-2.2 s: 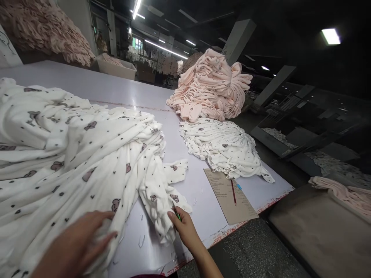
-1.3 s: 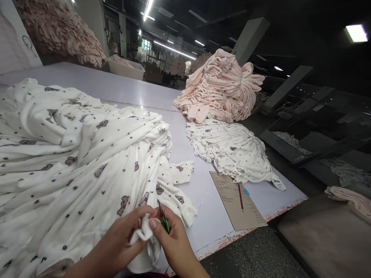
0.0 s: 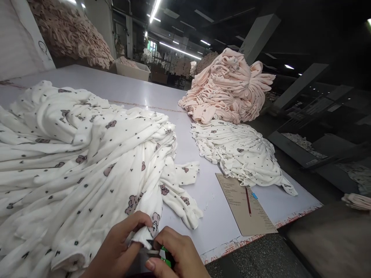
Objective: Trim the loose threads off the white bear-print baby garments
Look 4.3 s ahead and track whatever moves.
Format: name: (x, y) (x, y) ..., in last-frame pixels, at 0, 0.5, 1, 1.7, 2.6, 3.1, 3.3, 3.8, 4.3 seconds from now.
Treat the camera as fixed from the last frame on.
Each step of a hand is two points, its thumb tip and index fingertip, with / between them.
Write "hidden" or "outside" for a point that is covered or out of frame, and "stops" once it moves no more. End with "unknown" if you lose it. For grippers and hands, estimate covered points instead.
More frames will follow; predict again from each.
green thread snips: (161, 253) (169, 239) (169, 233) (167, 234) (167, 235) (185, 219) (184, 220) (183, 223) (167, 247)
white bear-print baby garment: (146, 224) (148, 227) (146, 230) (144, 231) (145, 230) (124, 228) hidden hidden hidden
white bear-print baby garment: (184, 203) (184, 203) (184, 203) (184, 203) (184, 203) (170, 219) (167, 236) (160, 238) (156, 233)
left hand: (139, 242)/(150, 231) (147, 230)/(153, 228) (154, 216)/(155, 218) (155, 215)/(155, 218) (154, 231)/(155, 238) (120, 242)/(120, 235) (152, 269)/(157, 227) (147, 231)/(150, 233) (152, 228)/(151, 225)
right hand: (149, 261)/(149, 258) (156, 234)/(161, 233) (158, 228)/(158, 231) (157, 235)/(160, 239) (161, 231)/(162, 248) (179, 222)/(175, 224) unknown

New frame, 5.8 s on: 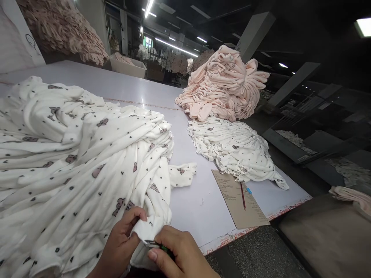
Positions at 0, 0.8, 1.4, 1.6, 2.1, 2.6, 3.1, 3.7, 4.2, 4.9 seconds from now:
green thread snips: (157, 246) (159, 244) (173, 227) (171, 218) (166, 220) (161, 232) (159, 232) (164, 232) (169, 233) (165, 230)
white bear-print baby garment: (149, 229) (150, 229) (150, 235) (147, 237) (148, 238) (143, 235) (144, 237) stops
left hand: (146, 223)/(145, 222) (146, 227)/(146, 227) (148, 225)/(148, 230) (146, 217)/(149, 226) (154, 227)/(154, 227) (151, 221)/(149, 227) (154, 227)/(153, 236) (155, 221)/(152, 220) (156, 227)/(154, 226) (151, 218)/(152, 220)
right hand: (150, 251)/(148, 259) (149, 251)/(152, 259) (163, 222)/(163, 224) (164, 214)/(164, 208) (156, 219)/(157, 226) (154, 238)/(155, 236) (155, 234)/(161, 248) (157, 236)/(158, 243) (161, 231)/(165, 245) (159, 233)/(164, 243)

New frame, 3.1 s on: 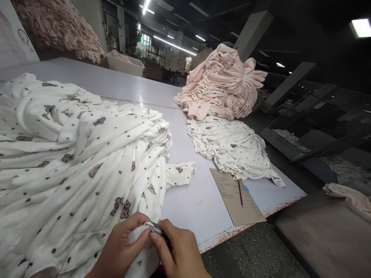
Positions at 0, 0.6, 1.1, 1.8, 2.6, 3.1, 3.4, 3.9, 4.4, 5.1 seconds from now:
green thread snips: (158, 230) (162, 230) (167, 231) (163, 228) (176, 180) (173, 205) (184, 189) (166, 213) (176, 210) (167, 223)
white bear-print baby garment: (142, 236) (143, 239) (144, 240) (143, 239) (133, 222) hidden hidden hidden hidden hidden
white bear-print baby garment: (180, 173) (180, 173) (180, 173) (180, 173) (179, 173) (158, 220) (172, 212) (148, 227) (153, 223) (141, 227)
left hand: (152, 226)/(152, 234) (153, 220)/(151, 219) (154, 225)/(152, 225) (149, 217)/(150, 218) (136, 236)/(133, 235) (135, 239)/(134, 231) (144, 203)/(141, 200) (144, 212)/(151, 213) (137, 212)/(133, 199) (135, 220)/(137, 205)
right hand: (153, 233)/(159, 246) (155, 234)/(157, 241) (159, 230)/(163, 243) (157, 231)/(162, 241) (171, 182)/(174, 174) (163, 194)/(163, 207) (174, 187)/(174, 186) (153, 217)/(156, 199) (164, 215)/(162, 207) (157, 219)/(156, 224)

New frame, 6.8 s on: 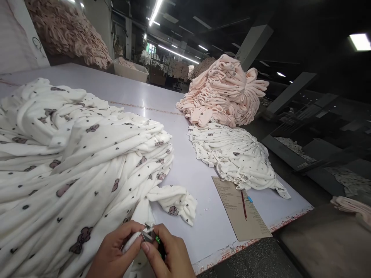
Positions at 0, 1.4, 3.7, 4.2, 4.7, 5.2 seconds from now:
green thread snips: (153, 238) (154, 246) hidden hidden (179, 231) (183, 231)
white bear-print baby garment: (139, 236) (137, 246) hidden hidden (153, 243) (159, 236)
left hand: (146, 234)/(146, 238) (137, 238)/(135, 244) unknown
right hand: (143, 244)/(146, 249) (146, 250)/(147, 259) unknown

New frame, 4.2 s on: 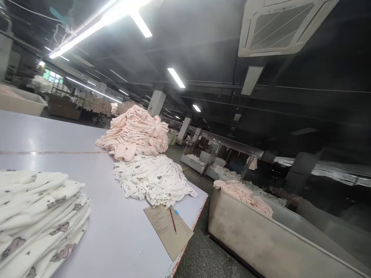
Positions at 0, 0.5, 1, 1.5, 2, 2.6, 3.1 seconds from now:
green thread snips: hidden outside outside (93, 271) (101, 263) outside outside

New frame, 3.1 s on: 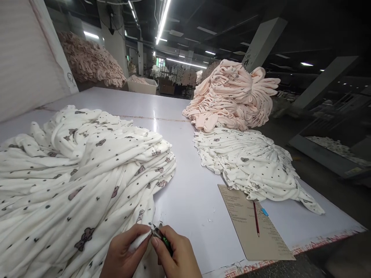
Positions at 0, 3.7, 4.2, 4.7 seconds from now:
green thread snips: (162, 237) (150, 213) (148, 205) hidden
white bear-print baby garment: hidden (131, 189) (116, 194) (121, 190)
left hand: (149, 239)/(150, 239) (95, 194)/(94, 199) (70, 192)/(84, 195) (111, 217)/(118, 194)
right hand: (153, 237)/(154, 248) (134, 208)/(136, 208) (144, 207)/(136, 198) (140, 212)/(136, 210)

